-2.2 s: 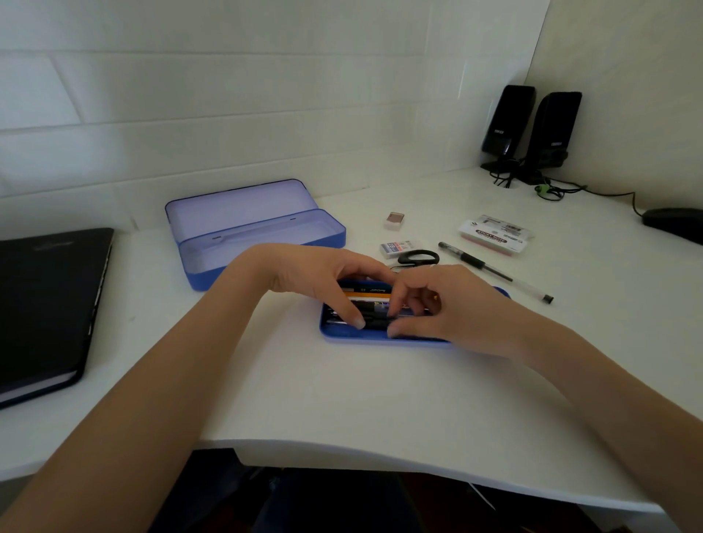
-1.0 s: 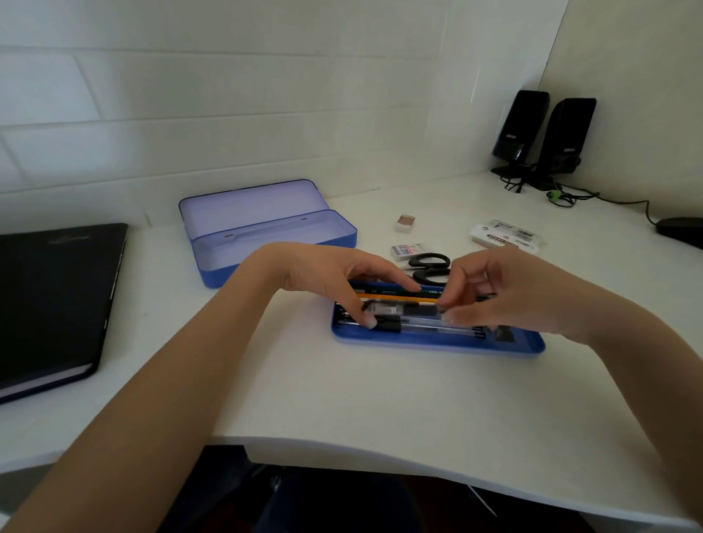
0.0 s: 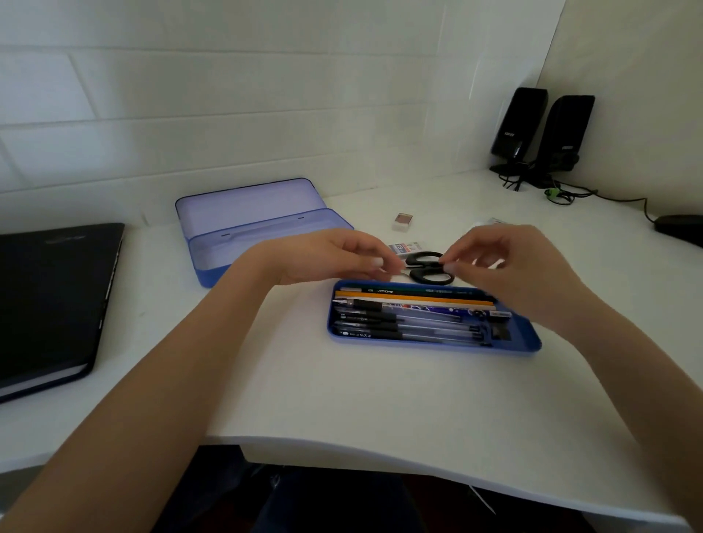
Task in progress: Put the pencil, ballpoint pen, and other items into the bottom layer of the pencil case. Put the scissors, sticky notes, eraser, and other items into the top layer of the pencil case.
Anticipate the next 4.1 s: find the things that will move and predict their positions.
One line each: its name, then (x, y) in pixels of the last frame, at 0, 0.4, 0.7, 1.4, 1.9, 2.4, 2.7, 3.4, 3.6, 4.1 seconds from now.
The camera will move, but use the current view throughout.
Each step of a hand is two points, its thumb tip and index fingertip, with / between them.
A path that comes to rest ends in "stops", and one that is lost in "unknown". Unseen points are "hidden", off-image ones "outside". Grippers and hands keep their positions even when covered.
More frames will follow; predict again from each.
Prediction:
blue hinged pencil case: (259, 225) (259, 225) (252, 229) (287, 207) (362, 297) (356, 291) (357, 287) (343, 281) stops
blue inner tray: (433, 318) (433, 318) (431, 316) (423, 249) (453, 253) stops
black-handled scissors: (416, 268) (416, 268) (416, 268) (416, 268) (416, 268) (416, 268) (422, 218) (345, 302) (336, 318) (346, 314)
left hand: (380, 265)/(400, 268) (338, 219)/(354, 211) (336, 232)/(332, 233) (357, 219)/(360, 221) (422, 337)/(432, 334) (311, 236)/(305, 211) (283, 239)/(278, 208) (257, 229)/(270, 222) stops
right hand: (443, 262)/(440, 261) (450, 322)/(431, 260) (451, 351)/(420, 261) (433, 270)/(445, 237) (519, 237)/(523, 220) (476, 222)/(462, 213) (441, 224)/(435, 215) (393, 293)/(366, 273) (373, 317)/(349, 294) (385, 306)/(362, 295)

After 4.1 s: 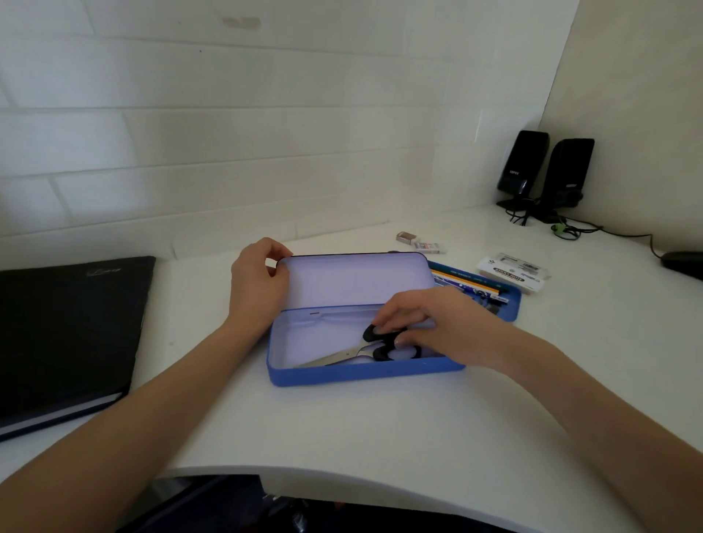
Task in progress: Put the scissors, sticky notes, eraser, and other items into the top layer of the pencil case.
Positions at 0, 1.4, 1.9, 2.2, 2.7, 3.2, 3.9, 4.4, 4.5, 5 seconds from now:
sticky note pack: (514, 271) (511, 269) (520, 270) (524, 261) (434, 253) (310, 331) (313, 340) stops
left hand: (277, 263)/(291, 258) (280, 259)/(292, 251) (279, 259)/(292, 251) (279, 259)/(292, 251) (280, 260)/(292, 252) (280, 262)/(294, 254) (348, 350)/(368, 325) (348, 341)/(349, 341) (350, 339)/(346, 341) (359, 323)/(359, 333)
right hand: (399, 340)/(377, 329) (510, 273)/(515, 264) (515, 274)/(535, 244) (528, 257)/(541, 232) (453, 242)/(474, 238) (320, 299)/(328, 302) (380, 353)/(370, 331) (372, 352)/(364, 330) (373, 352)/(364, 329) (424, 248)/(424, 251)

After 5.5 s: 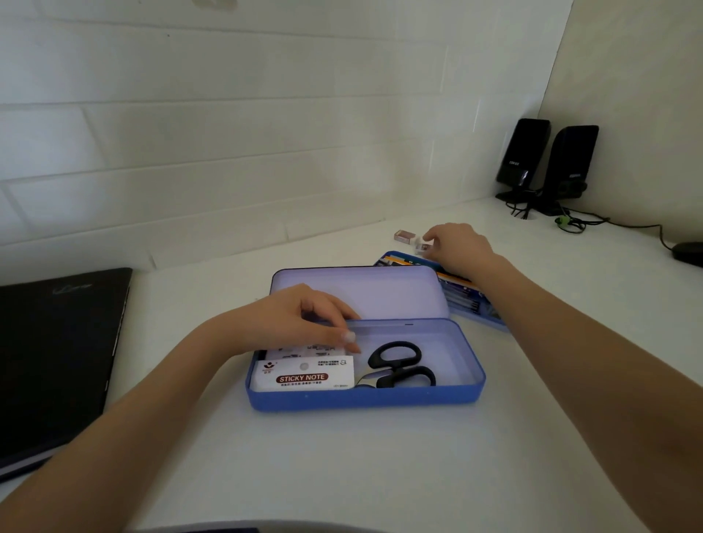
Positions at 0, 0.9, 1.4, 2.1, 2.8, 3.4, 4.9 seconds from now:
black-handled scissors: (371, 373) (371, 373) (371, 373) (371, 373) (371, 373) (371, 373) (388, 368)
white 2B eraser in printed sleeve: (425, 247) (454, 360) (458, 368) stops
small eraser in brown sleeve: (405, 236) (405, 236) (405, 236) (410, 235) (418, 327) (439, 340) (434, 338)
right hand: (421, 247)/(427, 238) (420, 351)/(435, 348) (463, 238)/(442, 234) (415, 237)/(403, 236) (419, 333)/(403, 326) (452, 330)/(409, 346) (416, 382)/(432, 376)

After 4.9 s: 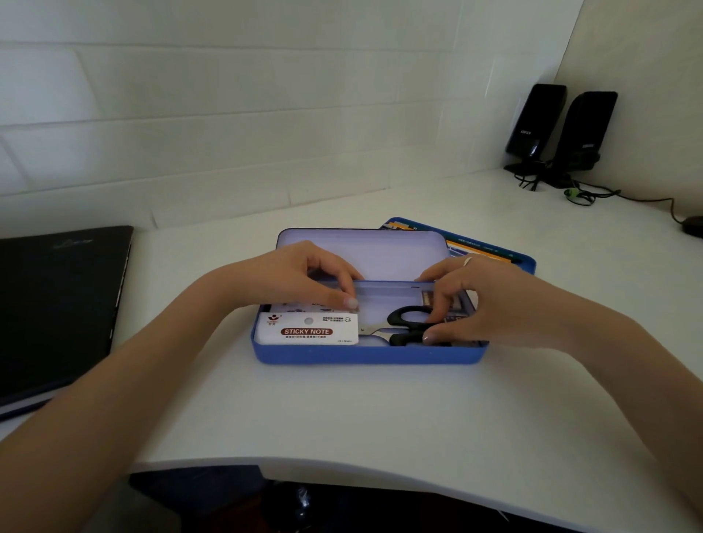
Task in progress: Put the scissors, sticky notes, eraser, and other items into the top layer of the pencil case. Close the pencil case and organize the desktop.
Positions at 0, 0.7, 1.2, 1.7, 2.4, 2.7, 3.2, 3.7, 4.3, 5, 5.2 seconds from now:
blue hinged pencil case: (369, 293) (366, 292) (323, 283) (345, 276) (361, 282) (363, 284) (389, 291) stops
blue inner tray: (465, 248) (468, 251) (478, 222) (367, 297) (361, 310) (361, 309) (391, 317) stops
clear pen with black grip: hidden hidden (345, 327) (345, 327) (345, 327) (345, 327) (345, 327) (345, 327) (371, 340) stops
sticky note pack: (308, 323) (262, 314) (262, 314) (262, 314) hidden hidden hidden hidden hidden hidden hidden
left hand: (359, 307)/(356, 307) (307, 245)/(295, 231) (234, 225)/(250, 232) (261, 219)/(277, 207) (297, 217)/(281, 195) (308, 216)/(297, 195) (341, 267)/(354, 216) (331, 319)/(362, 256) (311, 350)/(367, 275) (319, 336)/(366, 282) (318, 330)/(365, 280)
right hand: (417, 340)/(434, 334) (462, 274)/(476, 227) (482, 249)/(516, 194) (418, 335)/(405, 238) (405, 341)/(383, 260) (410, 343)/(377, 278) (417, 320)/(392, 312) (416, 319)/(393, 304) (441, 353)/(450, 346) (435, 358)/(446, 336) (431, 349)/(448, 340)

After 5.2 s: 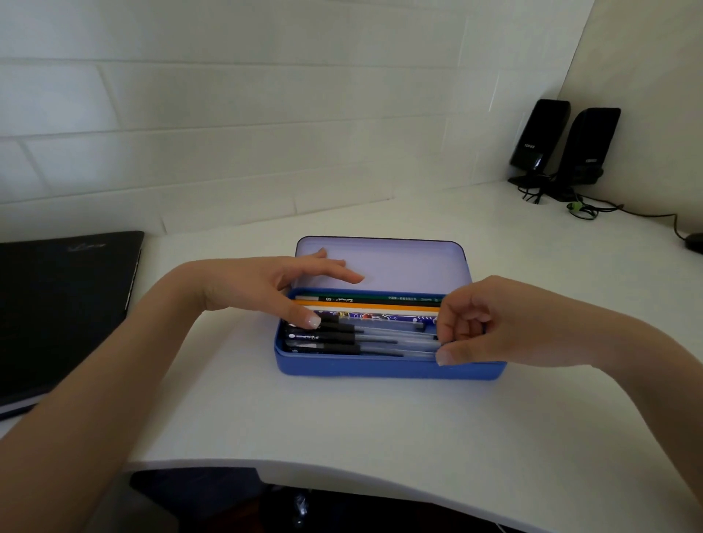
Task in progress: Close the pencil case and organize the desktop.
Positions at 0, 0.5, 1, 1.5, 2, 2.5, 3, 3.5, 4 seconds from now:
left hand: (317, 337)/(365, 290) (319, 342)/(365, 291) (314, 354)/(368, 296) (317, 334)/(364, 295) (318, 324)/(364, 284) (286, 227)/(299, 222) (302, 240)/(299, 229) (300, 249)/(311, 245) (301, 251)/(313, 244)
right hand: (427, 359)/(444, 351) (429, 362)/(449, 354) (430, 347)/(463, 350) (415, 346)/(458, 353) (420, 334)/(437, 335) (444, 320)/(484, 317) (449, 295)/(494, 303) (455, 313)/(485, 310) (461, 332)/(482, 311)

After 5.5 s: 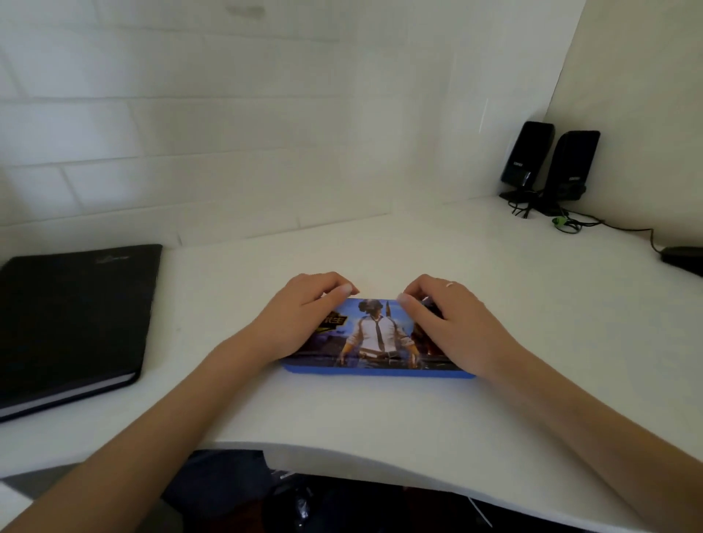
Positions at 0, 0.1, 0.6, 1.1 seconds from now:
blue hinged pencil case: (379, 337) (376, 338) (334, 312) (222, 244)
left hand: (350, 282)/(359, 297) (343, 278)/(353, 289) (303, 333)/(311, 281) (211, 264)/(190, 231)
right hand: (401, 292)/(404, 305) (411, 295)/(409, 305) (366, 332)/(353, 286) (257, 253)/(241, 230)

